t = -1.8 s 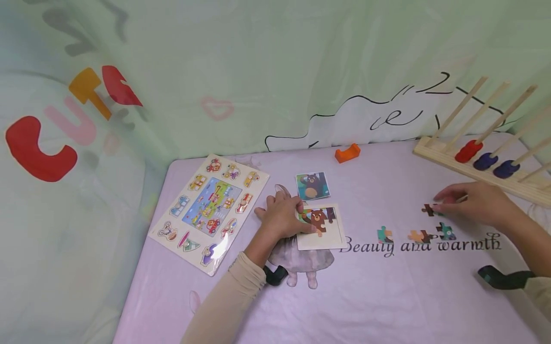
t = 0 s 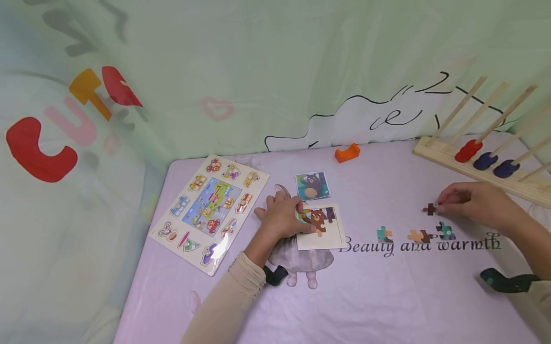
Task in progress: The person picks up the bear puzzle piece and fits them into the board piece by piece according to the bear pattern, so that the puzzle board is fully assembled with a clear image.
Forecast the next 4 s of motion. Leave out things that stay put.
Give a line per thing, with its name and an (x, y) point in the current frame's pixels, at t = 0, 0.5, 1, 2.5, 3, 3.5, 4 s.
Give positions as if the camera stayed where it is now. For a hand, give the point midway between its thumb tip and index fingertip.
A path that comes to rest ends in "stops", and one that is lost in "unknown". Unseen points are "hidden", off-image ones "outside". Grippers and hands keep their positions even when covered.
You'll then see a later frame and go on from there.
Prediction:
dark brown and green puzzle piece: (432, 208) (422, 208) (394, 211) (331, 223) stops
right hand: (449, 207) (438, 205) (408, 207) (344, 219) stops

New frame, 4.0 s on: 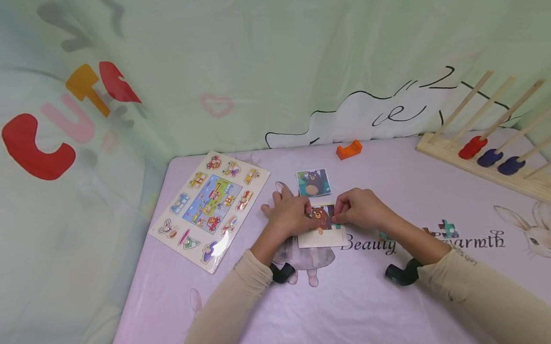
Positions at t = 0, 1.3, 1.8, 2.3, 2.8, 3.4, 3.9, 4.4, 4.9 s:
left hand: (326, 220) (331, 221) (332, 221) (331, 220) (329, 219) (324, 221) (314, 222) stops
right hand: (347, 219) (350, 218) (350, 218) (349, 216) (350, 217) (350, 216) (349, 217) (358, 212) (385, 221)

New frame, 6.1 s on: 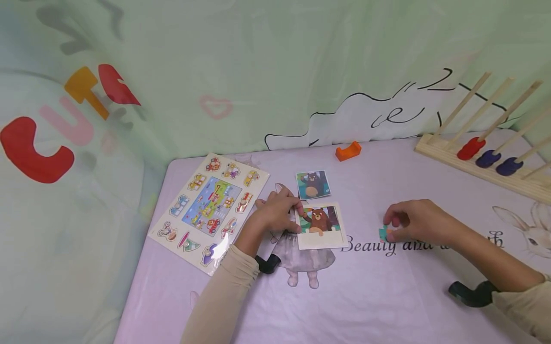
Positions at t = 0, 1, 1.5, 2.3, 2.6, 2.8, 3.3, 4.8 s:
teal and tan puzzle piece: (386, 233) (385, 232) (384, 231) (367, 228) (358, 227) (349, 227) (327, 226) (307, 234)
right hand: (395, 232) (395, 232) (395, 229) (380, 224) (371, 224) (362, 223) (341, 222) (324, 230)

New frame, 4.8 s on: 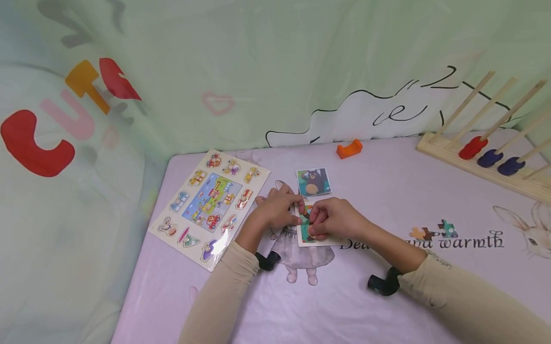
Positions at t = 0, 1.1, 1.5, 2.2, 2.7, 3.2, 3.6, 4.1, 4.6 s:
left hand: (313, 218) (313, 218) (315, 222) (315, 224) stops

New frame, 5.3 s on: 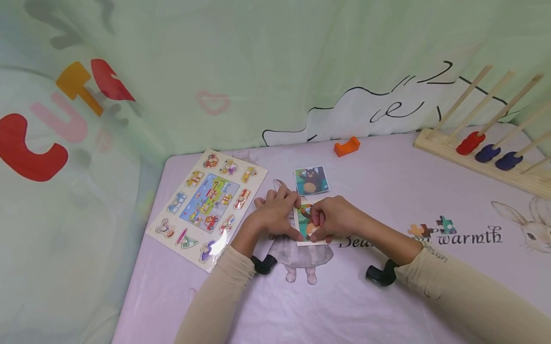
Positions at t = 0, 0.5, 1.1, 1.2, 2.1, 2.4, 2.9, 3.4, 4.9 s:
right hand: (326, 232) (326, 229) (324, 227) (324, 227) (326, 228) (326, 227) (335, 219) (361, 209) (426, 225)

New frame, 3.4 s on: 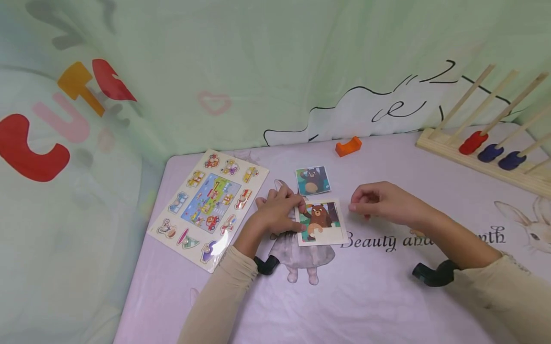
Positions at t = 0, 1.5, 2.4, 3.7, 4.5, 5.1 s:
orange and brown puzzle piece: (417, 232) (422, 231) (422, 229) (423, 227) (396, 227) (370, 224)
right hand: (363, 209) (428, 225) (428, 229) (429, 224) (401, 224) (377, 222)

